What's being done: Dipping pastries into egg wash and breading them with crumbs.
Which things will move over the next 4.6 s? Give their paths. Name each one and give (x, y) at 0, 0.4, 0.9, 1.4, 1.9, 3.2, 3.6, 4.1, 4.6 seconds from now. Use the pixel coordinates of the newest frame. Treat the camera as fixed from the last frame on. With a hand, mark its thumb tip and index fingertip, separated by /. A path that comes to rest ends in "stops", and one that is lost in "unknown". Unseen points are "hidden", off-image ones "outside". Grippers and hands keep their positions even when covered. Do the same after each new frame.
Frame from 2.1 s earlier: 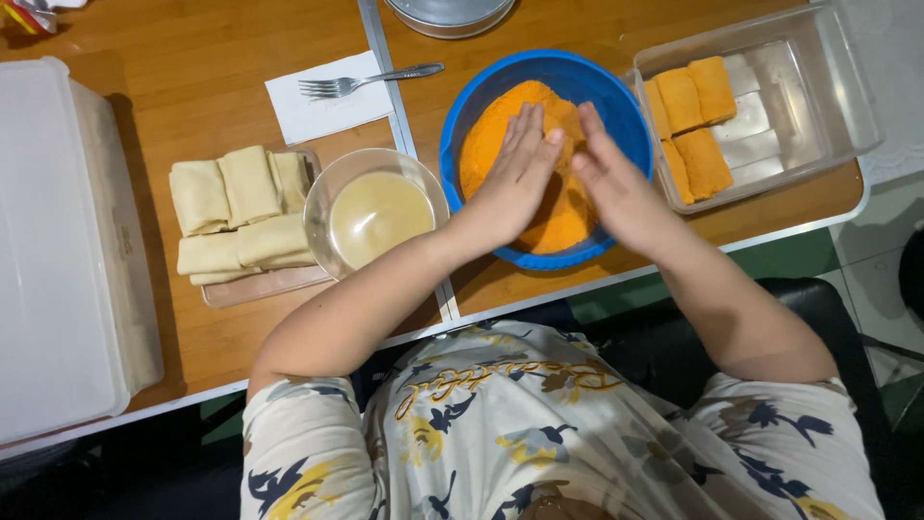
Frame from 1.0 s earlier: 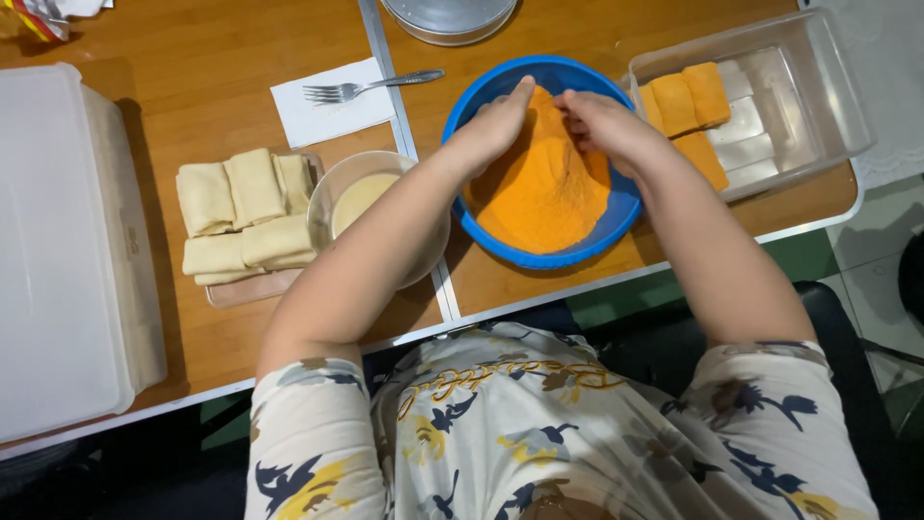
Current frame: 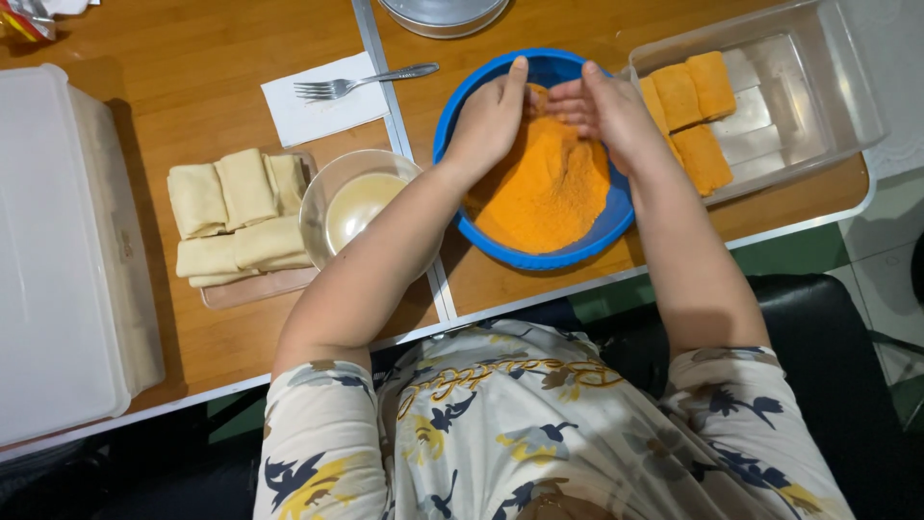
left hand: (521, 60)/(535, 108) (522, 61)/(528, 94) (532, 74)/(525, 106) (543, 86)/(542, 108) (540, 78)/(535, 105) (512, 140)/(520, 128) (511, 142)/(521, 123) (511, 142)/(518, 123) (542, 117)/(497, 121)
right hand: (588, 63)/(554, 93) (584, 70)/(555, 88) (560, 89)/(536, 101) (564, 93)/(544, 107) (571, 82)/(548, 91) (553, 225)/(548, 221) (543, 229)/(542, 227) (555, 187)/(547, 174) (584, 121)/(560, 110)

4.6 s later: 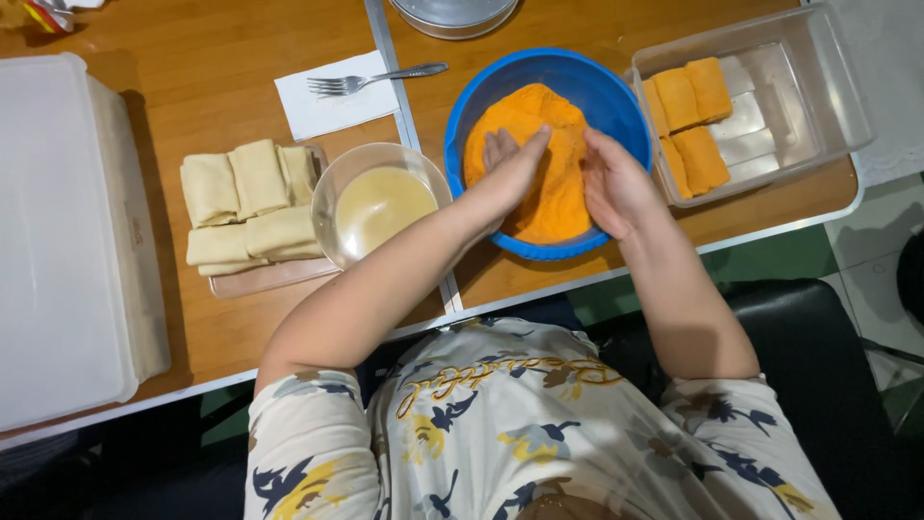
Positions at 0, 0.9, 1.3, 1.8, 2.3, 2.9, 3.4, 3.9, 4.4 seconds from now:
crumb-coated folded pastry: (559, 162) (559, 162) (559, 162) (559, 162) (546, 146) hidden hidden hidden hidden
left hand: (545, 127)/(500, 131) (524, 108)/(493, 117) (508, 82)/(545, 99) (515, 78)/(552, 93) (531, 84)/(545, 104) (524, 81)/(524, 131) (509, 73)/(537, 95) (504, 73)/(521, 88) (506, 72)/(517, 86)
right hand: (585, 131)/(562, 121) (577, 134)/(556, 121) (571, 102)/(550, 110) (569, 81)/(544, 99) (574, 90)/(558, 101) (563, 101)/(557, 121) (509, 160)/(519, 102) (506, 173)/(516, 113) (509, 172)/(514, 113)

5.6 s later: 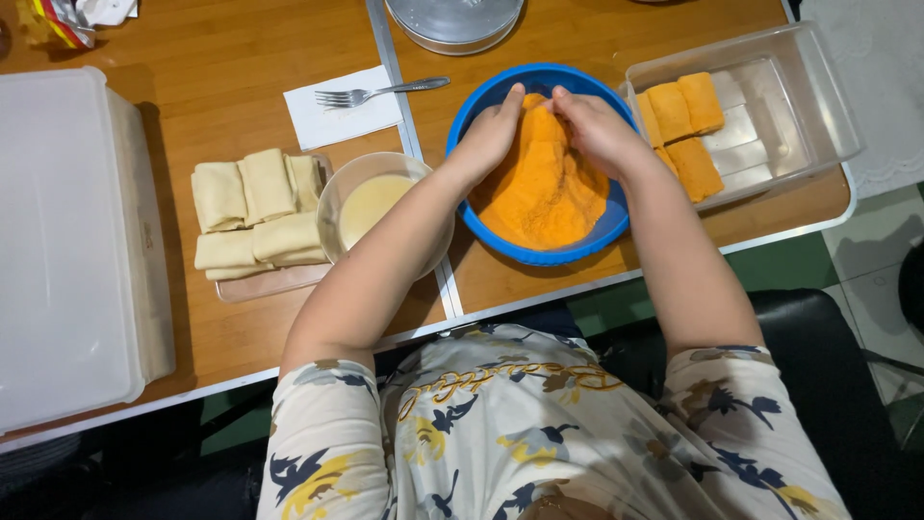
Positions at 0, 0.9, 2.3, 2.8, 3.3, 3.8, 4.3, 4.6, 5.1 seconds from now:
left hand: (519, 86)/(532, 120) (561, 182)/(536, 145) (530, 119)/(501, 112) (517, 106)/(499, 111) (510, 87)/(543, 105) (517, 86)/(543, 96) (557, 145)/(542, 125) (524, 156)/(517, 108) (513, 165)/(515, 112)
right hand: (558, 91)/(538, 111) (563, 203)/(559, 150) (600, 132)/(605, 113) (590, 124)/(577, 111) (571, 96)/(548, 108) (567, 83)/(549, 91) (557, 140)/(537, 120) (553, 136)/(538, 100) (536, 155)/(524, 123)

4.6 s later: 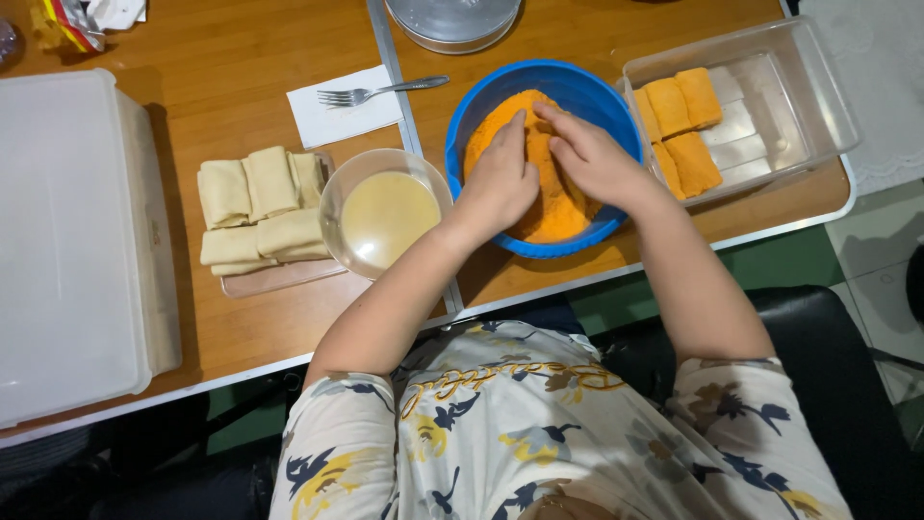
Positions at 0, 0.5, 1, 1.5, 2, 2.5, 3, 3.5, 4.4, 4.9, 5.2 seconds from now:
crumb-coated folded pastry: (543, 153) (541, 156) (549, 154) (569, 147) (565, 149) (562, 157) (559, 141) (549, 146) (539, 140) (555, 137) (554, 137)
left hand: (527, 159)/(520, 111) (516, 168)/(518, 115) (519, 171)/(519, 113) (523, 175)/(526, 117) (525, 176)/(526, 119) (523, 176)/(525, 120) (516, 166)/(511, 106) (517, 148)/(511, 103) (522, 128)/(510, 98) stops
right hand: (556, 138)/(541, 103) (539, 157)/(526, 125) (540, 170)/(525, 146) (568, 184)/(550, 153) (562, 172)/(549, 137) (558, 177)/(549, 146) (548, 162)/(543, 131) (564, 141)/(573, 109) (545, 167)/(529, 128) (549, 156)/(541, 127) (548, 158)/(539, 126)

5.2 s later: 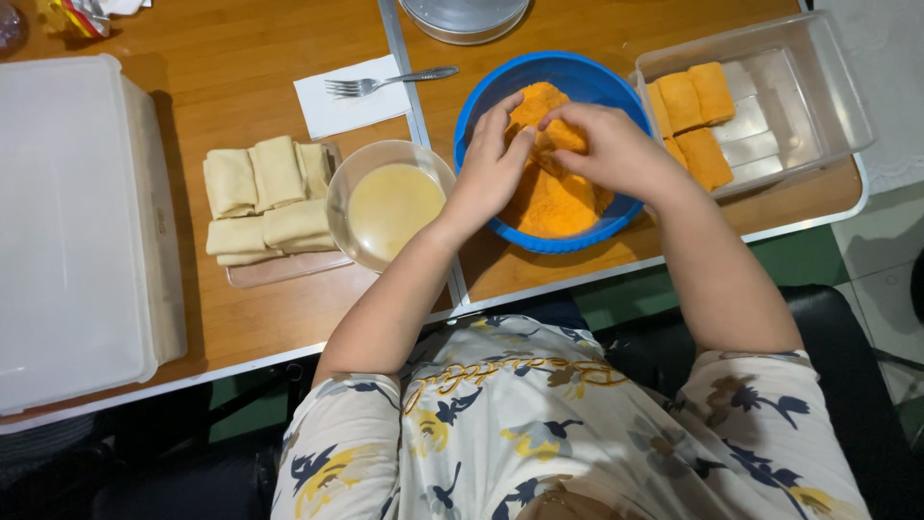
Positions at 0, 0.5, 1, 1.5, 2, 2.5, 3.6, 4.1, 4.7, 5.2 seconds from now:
crumb-coated folded pastry: (560, 139) (561, 156) (556, 152) (556, 152) (567, 157) (572, 153) hidden hidden (583, 150) (586, 151)
left hand: (528, 132)/(517, 98) (528, 126)/(517, 96) (529, 101)/(517, 108) (528, 115)/(526, 126) (559, 117)/(567, 134) (576, 152)/(565, 127) (582, 167)/(587, 116) (587, 172)/(594, 124) (579, 171)/(574, 121) (582, 173)/(581, 124)
right hand: (553, 160)/(545, 127) (566, 166)/(545, 144) (582, 144)/(582, 109) (584, 158)/(583, 124) (578, 167)/(579, 129) (577, 165)/(580, 130) (586, 171)/(596, 116) (599, 171)/(623, 104) stops

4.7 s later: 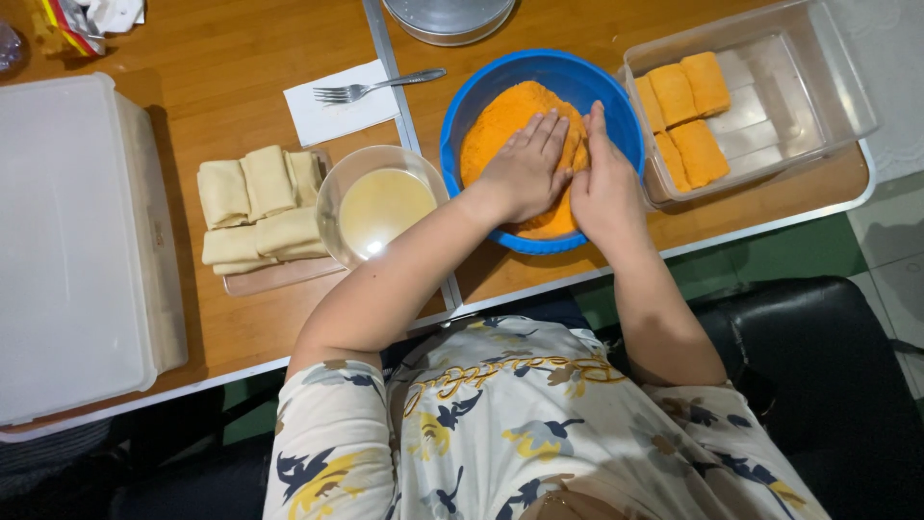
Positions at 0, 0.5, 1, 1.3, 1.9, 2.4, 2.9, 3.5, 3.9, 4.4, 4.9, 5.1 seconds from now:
crumb-coated folded pastry: (570, 147) (573, 149) (563, 149) (562, 145) (566, 147) (575, 147) (561, 143) (555, 143) (545, 147) (536, 143) (543, 148) (549, 149)
left hand: (569, 168)/(563, 119) (572, 171)/(570, 122) (566, 182)/(546, 122) (569, 173)/(550, 113) (571, 180)/(558, 113) (567, 162)/(573, 118) (558, 159)/(551, 112) (556, 165)/(538, 120) (545, 172)/(537, 122) (521, 172)/(513, 136) (532, 175)/(524, 131) (538, 169)/(531, 124)
right hand: (589, 170)/(602, 101) (588, 168)/(603, 103) (587, 169)/(601, 105) (583, 171)/(590, 109) (598, 152)/(607, 101) (591, 117)/(566, 120) (581, 107)/(567, 100) (580, 95)/(574, 91) (541, 137)/(558, 109) (521, 153)/(545, 109) (542, 138)/(562, 110) (555, 124)/(561, 113)

